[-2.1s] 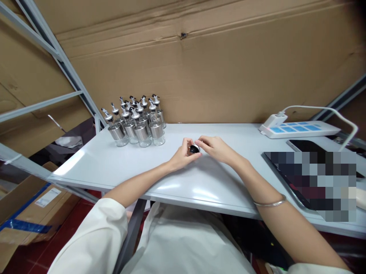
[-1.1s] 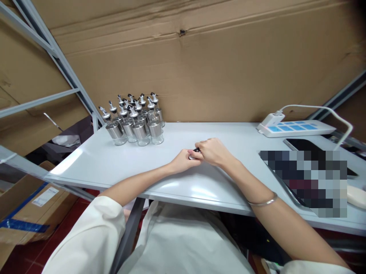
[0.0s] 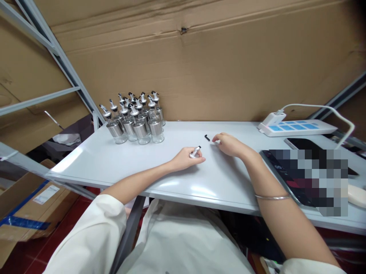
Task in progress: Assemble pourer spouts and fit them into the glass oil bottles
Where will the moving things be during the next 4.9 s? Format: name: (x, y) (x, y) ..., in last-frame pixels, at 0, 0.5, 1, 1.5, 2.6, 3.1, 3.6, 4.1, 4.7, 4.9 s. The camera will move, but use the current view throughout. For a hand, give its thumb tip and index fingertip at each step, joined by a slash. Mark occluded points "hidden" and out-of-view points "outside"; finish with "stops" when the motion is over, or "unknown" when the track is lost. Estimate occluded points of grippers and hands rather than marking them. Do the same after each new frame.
small black spout cap: (200, 147) (200, 145) (200, 143) (200, 141) (198, 141) (198, 141) hidden hidden (211, 134) (215, 135)
left hand: (208, 160)/(199, 159) (202, 154)/(196, 152) (200, 145)/(199, 151) (200, 143)/(197, 148) (196, 146)/(195, 148) (199, 143)/(195, 148) (199, 144)/(196, 148) (196, 149)/(194, 150) (195, 145)/(194, 148) (196, 150)/(197, 150)
right hand: (219, 144)/(210, 142) (210, 147)/(203, 142) (201, 142)/(199, 143) (199, 144)/(200, 144) (199, 142)/(197, 144) (200, 142)/(197, 143) (198, 140)/(203, 149) (198, 141)/(208, 148) (209, 137)/(213, 137) (217, 137)/(218, 137)

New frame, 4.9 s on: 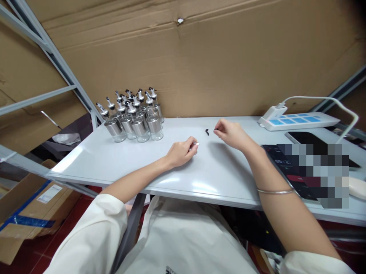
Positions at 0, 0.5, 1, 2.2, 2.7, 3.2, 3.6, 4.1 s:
silver pourer spout: (195, 145) (195, 146) (195, 149) (198, 137) (196, 142) (191, 136) (187, 130) (188, 131)
black spout stopper: hidden hidden hidden (194, 136) (192, 141) (187, 135) (183, 130) (184, 131)
small black spout cap: (215, 131) (214, 142) (213, 145) hidden hidden hidden hidden hidden
left hand: (196, 146)/(196, 146) (196, 147)/(197, 148) (197, 150)/(198, 149) (194, 140)/(195, 134) (192, 142)/(189, 143) (189, 131)/(184, 139) (184, 124)/(179, 135) (186, 125)/(183, 138)
right hand: (217, 133)/(218, 133) (216, 140)/(213, 142) (217, 146)/(213, 146) (195, 140)/(202, 146) (195, 139)/(199, 148) (189, 135)/(194, 144) (187, 131)/(190, 138) (191, 133)/(191, 135)

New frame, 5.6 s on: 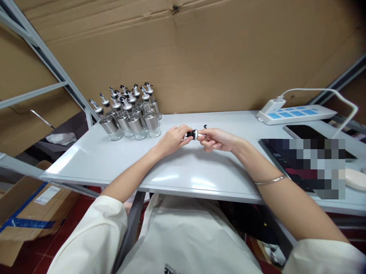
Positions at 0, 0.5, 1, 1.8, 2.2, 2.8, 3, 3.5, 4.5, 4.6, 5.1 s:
silver pourer spout: (198, 135) (195, 135) (190, 131) (200, 116) (200, 118) (183, 139) (182, 140) (177, 142) stops
black spout stopper: (192, 135) (189, 134) (186, 131) (179, 127) stops
glass oil bottle with steel sleeve: (137, 126) (137, 126) (137, 126) (137, 126) (137, 126) (137, 126) (137, 126) (137, 126) (139, 130) (139, 130) (158, 148)
silver pourer spout: (127, 105) (127, 105) (127, 105) (127, 105) (127, 105) (127, 105) (127, 105) (127, 105) (128, 109) (128, 109) (151, 122)
left hand: (192, 137)/(191, 134) (188, 134)/(189, 132) (184, 126)/(183, 133) (179, 128)/(181, 125) (176, 128)/(181, 119) (184, 144)/(184, 139) (182, 145)/(182, 141) (155, 112)/(158, 113) (127, 106)/(131, 109) (127, 106)/(132, 109) (150, 121)/(153, 125)
right hand: (195, 134)/(204, 139) (192, 132)/(199, 140) (187, 130)/(194, 140) (206, 119)/(201, 121) (204, 120)/(203, 118) (191, 135)/(187, 135) (198, 129)/(193, 127) (200, 122)/(197, 122) stops

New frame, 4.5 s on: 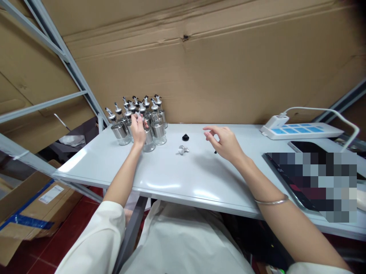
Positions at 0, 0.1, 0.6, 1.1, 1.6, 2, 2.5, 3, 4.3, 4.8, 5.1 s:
glass oil bottle with steel sleeve: (148, 137) (147, 137) (165, 155) (198, 161) (199, 168) (196, 168) (194, 170) (195, 171) (149, 147) (147, 134) (144, 134)
silver pourer spout: (140, 117) (139, 117) (160, 130) (201, 134) (204, 141) (201, 142) (202, 142) (201, 138) (228, 131) (227, 132) (225, 133)
black spout lever: hidden hidden (158, 123) (200, 126) (204, 133) (204, 133) (207, 135) (204, 130) (244, 125) (242, 126) (239, 127)
left hand: (139, 115)/(142, 117) (139, 115)/(142, 118) (160, 130)/(161, 133) (203, 135)/(206, 138) (199, 145)/(207, 150) (196, 143)/(204, 150) (196, 145)/(202, 152) (196, 143)/(205, 151) (144, 121)/(148, 126) (142, 114)/(146, 115) (159, 119)/(159, 113)
right hand: (205, 133)/(202, 133) (205, 133)/(202, 133) (206, 132)/(203, 132) (215, 130)/(205, 126) (199, 147)/(191, 143) (198, 150)/(190, 140) (199, 153)/(191, 139) (203, 145)/(187, 141) (229, 135)/(222, 126) (226, 138)/(219, 128) (223, 137)/(217, 128)

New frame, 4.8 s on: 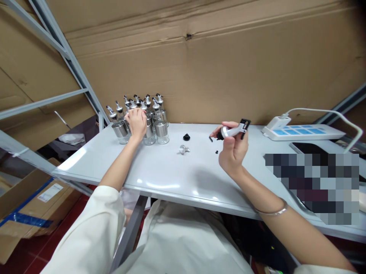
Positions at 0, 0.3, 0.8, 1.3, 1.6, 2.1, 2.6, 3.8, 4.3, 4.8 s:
silver pourer spout: (230, 132) (228, 132) (226, 130) (205, 134) (197, 141) (198, 145) (199, 149) (205, 172) stops
black spout lever: (245, 126) (242, 126) (239, 124) (210, 127) (198, 136) (201, 141) (202, 145) (220, 138) (210, 138) (208, 138)
left hand: (143, 113)/(146, 114) (160, 118)/(160, 112) (172, 123)/(169, 120) (184, 131)/(183, 121) (195, 150)/(201, 136) (196, 157)/(199, 153) (202, 159)/(200, 153) (209, 177)/(204, 174) stops
right hand: (228, 137)/(221, 127) (225, 136)/(220, 127) (223, 134)/(219, 126) (201, 136)/(199, 134) (193, 146)/(193, 145) (193, 152)/(201, 154) (193, 150)/(206, 148) (225, 140)/(223, 140) (219, 140)/(218, 137) (210, 139)/(207, 138)

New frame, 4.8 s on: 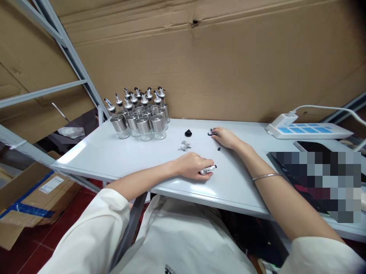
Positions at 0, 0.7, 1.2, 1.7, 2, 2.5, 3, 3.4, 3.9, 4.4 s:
silver pourer spout: (208, 170) (203, 163) (202, 161) (202, 158) (202, 157) (201, 155) (202, 153) (205, 150) (204, 152) (201, 152)
small black spout cap: (216, 167) (211, 158) (210, 156) (209, 153) (208, 152) (209, 150) (210, 148) (211, 146) (203, 141) (195, 136)
left hand: (210, 173)/(206, 170) (206, 166)/(202, 164) (205, 163)/(201, 162) (204, 161)/(201, 159) (203, 160)/(203, 156) (204, 158)/(202, 154) (204, 152)/(203, 149) (200, 151)/(202, 150) (201, 154)/(203, 153) (201, 154)/(200, 153)
right hand: (212, 136)/(209, 134) (218, 140)/(210, 139) (217, 140)/(212, 142) (212, 154)/(211, 155) (208, 156)/(209, 158) (206, 150)/(217, 156) (205, 144)/(223, 150) (211, 144)/(216, 149) (225, 144)/(225, 144) (200, 138)/(194, 135)

